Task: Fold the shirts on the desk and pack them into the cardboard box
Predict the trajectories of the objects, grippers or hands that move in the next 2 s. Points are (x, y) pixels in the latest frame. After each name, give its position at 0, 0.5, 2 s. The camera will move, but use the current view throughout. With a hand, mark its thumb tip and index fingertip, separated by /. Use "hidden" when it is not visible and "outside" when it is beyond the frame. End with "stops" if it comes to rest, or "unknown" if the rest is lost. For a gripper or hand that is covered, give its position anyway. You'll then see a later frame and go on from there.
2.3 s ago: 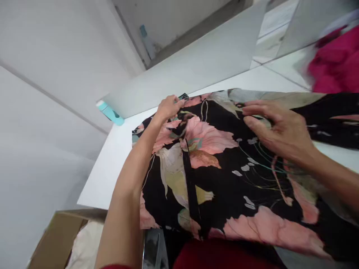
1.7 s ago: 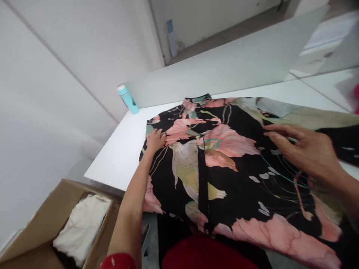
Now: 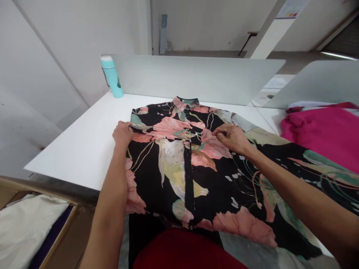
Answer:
right hand: (217, 135)/(211, 138) (191, 127)/(190, 128) (213, 115)/(209, 111)

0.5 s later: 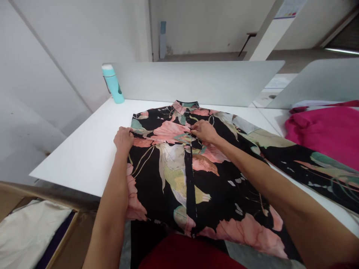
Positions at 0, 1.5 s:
right hand: (191, 130)/(190, 131) (213, 117)/(209, 114)

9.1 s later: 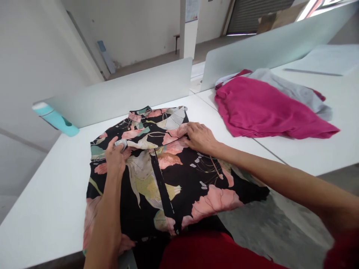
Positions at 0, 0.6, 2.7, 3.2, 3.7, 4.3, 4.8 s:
left hand: (123, 143)/(118, 136) (138, 95)/(130, 93) (133, 138)/(132, 137) (133, 134)/(133, 128) (138, 137)/(139, 130) (139, 139)/(133, 130) (147, 146)/(143, 137)
right hand: (182, 139)/(182, 132) (163, 140)/(165, 133) (190, 140)/(188, 139) (184, 146)/(180, 145) (183, 146)/(181, 146) (183, 146)/(180, 146) (182, 138)/(177, 134)

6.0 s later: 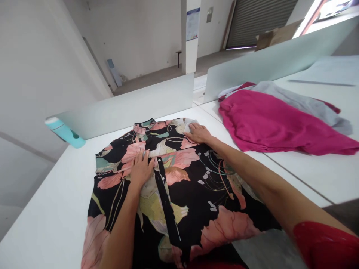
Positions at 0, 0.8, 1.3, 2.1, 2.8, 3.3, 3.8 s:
left hand: (152, 160)/(149, 151) (153, 160)/(149, 151) (150, 159)/(147, 151) (131, 158)/(137, 161) (132, 158)/(135, 163) (133, 157)/(135, 163) (134, 157)/(138, 161)
right hand: (184, 132)/(188, 126) (188, 122)/(189, 119) (171, 128)/(167, 127) (144, 142)/(142, 142) (143, 145)/(142, 145) (143, 145)/(141, 145) (145, 146)/(139, 143)

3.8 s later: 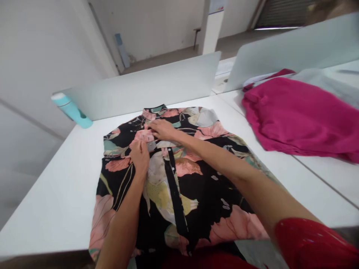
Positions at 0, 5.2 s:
black floral shirt: (171, 163) (177, 176)
left hand: (143, 142)/(146, 147) (114, 268)/(111, 245)
right hand: (154, 132)/(148, 129) (311, 264)/(289, 238)

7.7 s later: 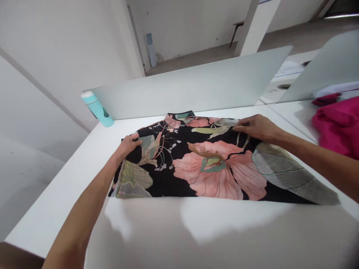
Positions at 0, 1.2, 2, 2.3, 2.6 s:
right hand: (233, 129)/(235, 130) (186, 124)/(183, 122) (193, 119)/(189, 117) stops

